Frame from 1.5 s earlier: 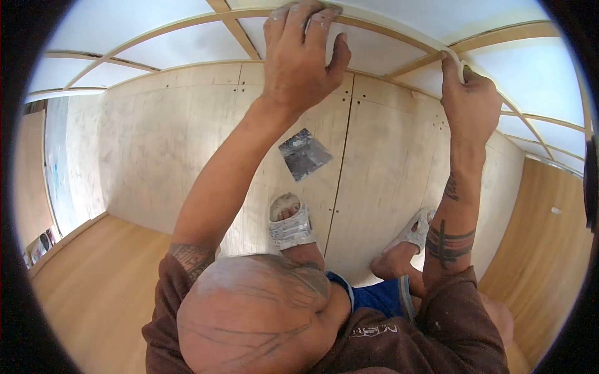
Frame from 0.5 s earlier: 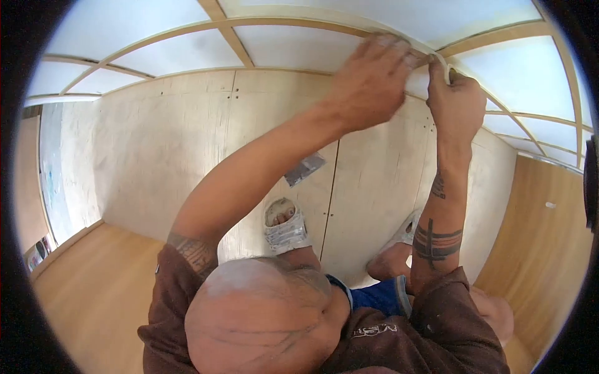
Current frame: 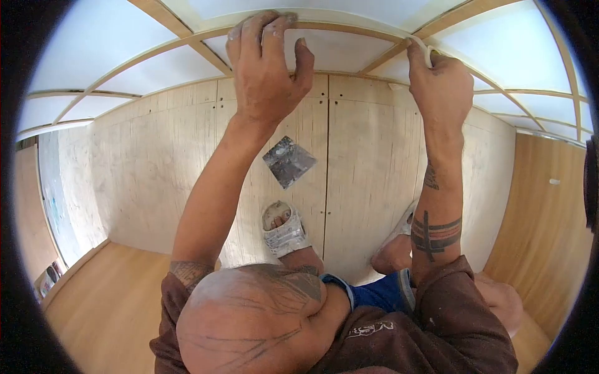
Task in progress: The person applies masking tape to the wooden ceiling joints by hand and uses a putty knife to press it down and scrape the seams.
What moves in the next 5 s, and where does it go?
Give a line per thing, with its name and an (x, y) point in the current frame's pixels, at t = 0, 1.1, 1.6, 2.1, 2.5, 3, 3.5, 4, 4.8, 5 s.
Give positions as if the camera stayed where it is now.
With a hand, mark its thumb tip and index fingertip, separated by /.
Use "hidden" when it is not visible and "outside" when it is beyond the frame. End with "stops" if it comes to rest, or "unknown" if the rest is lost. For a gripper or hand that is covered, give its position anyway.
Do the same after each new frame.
flat metal putty knife: (289, 162) (289, 162) (289, 162) (289, 162) (301, 164) (391, 54) (411, 39) (420, 25) (434, 24) (433, 31)
left hand: (297, 38)/(295, 15) (374, 62)/(390, 29) (386, 60)/(395, 30) (290, 146)/(275, 122) (290, 164)/(270, 140) (354, 53)/(346, 57) (393, 45)/(375, 37) (398, 34)/(390, 24) (405, 36)/(399, 26) (411, 38)/(405, 27)

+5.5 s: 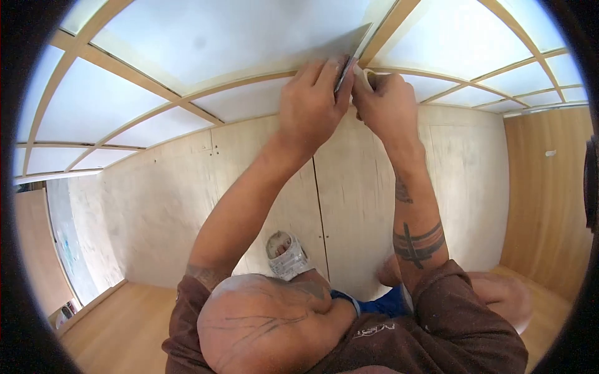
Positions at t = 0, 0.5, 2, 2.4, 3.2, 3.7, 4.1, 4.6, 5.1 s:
roll of cream masking tape: (369, 79) (413, 76) (247, 156) (245, 163) (224, 163) (231, 156) (225, 151) (233, 147) (230, 166)
flat metal putty knife: (353, 58) (367, 52) (215, 244) (230, 239) (246, 221) (257, 180) (223, 188) (236, 175) (210, 178)
left hand: (350, 70)/(343, 62) (356, 66)/(349, 60) (234, 177)/(242, 173) (254, 178)/(252, 170) (235, 170)/(229, 166) (236, 169)/(236, 162) (235, 164)/(231, 156) (243, 170)/(233, 159) (231, 156)/(232, 159)
right hand: (352, 75)/(368, 94) (419, 64)/(422, 102) (243, 153)/(240, 157) (248, 163)/(243, 166) (278, 188)/(262, 178) (272, 141)/(267, 141) (220, 142)/(227, 130) (229, 125)/(237, 116) (214, 119)/(220, 110)

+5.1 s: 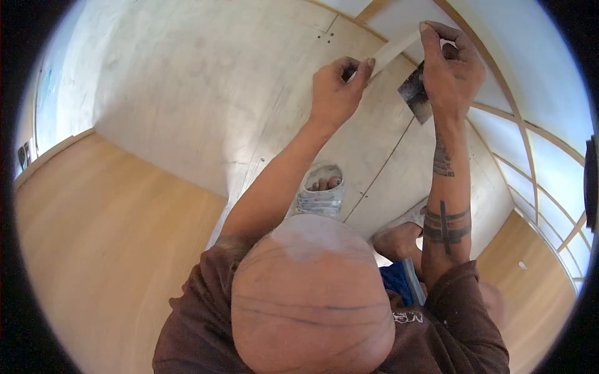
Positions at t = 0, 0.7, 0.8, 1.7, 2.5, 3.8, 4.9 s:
roll of cream masking tape: (360, 72) (373, 44) (375, 42) (375, 42) (374, 38) (380, 31) (380, 34)
flat metal putty knife: (416, 93) (401, 58) (400, 58) (397, 52) (395, 49) (400, 69) (389, 72)
left hand: (376, 66)/(366, 68) (374, 54)/(376, 50) (377, 53)/(379, 48) (377, 51)/(379, 48) (375, 50)/(378, 45) (388, 18)/(381, 34) (382, 14)/(377, 31)
right hand: (421, 30)/(427, 28) (423, 5)/(431, 1) (426, 5)/(432, 0) outside outside (416, 10)/(425, 34) (384, 14)/(402, 34)

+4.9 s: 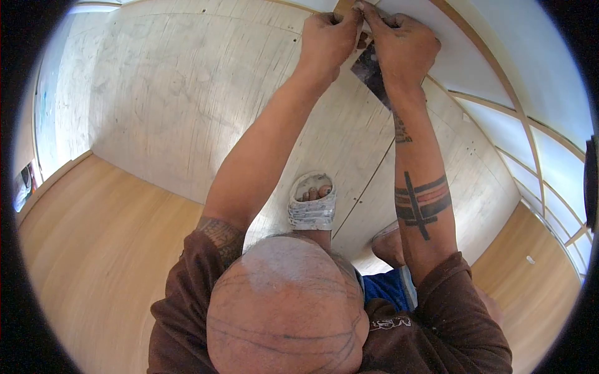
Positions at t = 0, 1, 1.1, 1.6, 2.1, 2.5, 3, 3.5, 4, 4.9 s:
roll of cream masking tape: (358, 31) (349, 95) (340, 97) (329, 115) (333, 99) (335, 91) (334, 90) (336, 90) (336, 86) (333, 84)
flat metal putty knife: (371, 73) (373, 73) (372, 72) (369, 78) (362, 77) (358, 76) (358, 77) (358, 75) (358, 75) (386, 69)
left hand: (356, 8)/(354, 27) (344, 72)/(340, 96) (346, 86)/(345, 103) (337, 99)/(339, 121) (339, 83)/(345, 103) (340, 75)/(346, 93) (340, 75)/(346, 90) (342, 76)/(348, 90) (344, 72)/(349, 88) (339, 70)/(346, 85)
right hand: (357, 8)/(383, 27) (367, 10)/(387, 37) (365, 9)/(389, 35) (353, 17)/(377, 37) (347, 20)/(371, 38) (343, 22)/(368, 36) (342, 22)/(366, 39) (342, 21)/(366, 38) (343, 23)/(365, 38) outside/(396, 2)

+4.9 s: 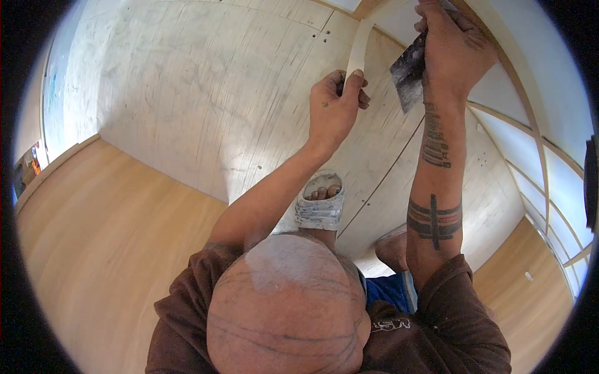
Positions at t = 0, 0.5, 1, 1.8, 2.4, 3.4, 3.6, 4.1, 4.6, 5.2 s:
roll of cream masking tape: (352, 84) (351, 83) (356, 82) (356, 80) (356, 80) (361, 75) (361, 73) (361, 75) stops
flat metal putty knife: (409, 75) (419, 111) (401, 156) (420, 74) (390, 32) (387, 30) (386, 30) (382, 40) (382, 40) (397, 17)
left hand: (359, 70)/(365, 86) (357, 69)/(362, 85) (363, 68)/(368, 85) (364, 66)/(371, 81) (364, 66)/(370, 82) (368, 62)/(373, 79) (369, 60)/(374, 77) (368, 63)/(374, 80) (360, 62)/(367, 78) (363, 63)/(368, 80)
right hand: outside/(424, 8) (429, 31)/(415, 56) (423, 107)/(407, 135) (431, 73)/(437, 71) (402, 45)/(400, 31) (399, 48)/(392, 31) (398, 50)/(391, 34) (388, 67)/(380, 38) (383, 64)/(378, 39) (404, 32)/(407, 24)

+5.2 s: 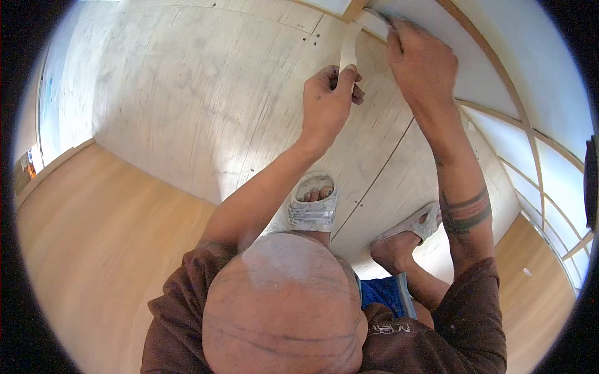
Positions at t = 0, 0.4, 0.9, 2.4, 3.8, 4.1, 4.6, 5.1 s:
roll of cream masking tape: (346, 79) (350, 81) (349, 80) (387, 162) (394, 142) (425, 139) (433, 156) (438, 132)
flat metal putty knife: (385, 18) (437, 16) (376, 40) (367, 36) (496, 189) (474, 186) (453, 199) (445, 189)
left hand: (352, 64)/(357, 81) (355, 65)/(361, 83) (354, 65)/(361, 83) (394, 171)/(385, 158) (402, 156)/(387, 157) (423, 166)/(408, 150) (413, 185)/(413, 171) (441, 119)/(430, 116)
right hand: (392, 32)/(395, 25) (431, 6)/(453, 4) (385, 54)/(382, 39) (374, 48)/(370, 34) (513, 200)/(513, 178) (491, 187)/(492, 176) (464, 141)/(422, 156) (438, 143)/(431, 140)

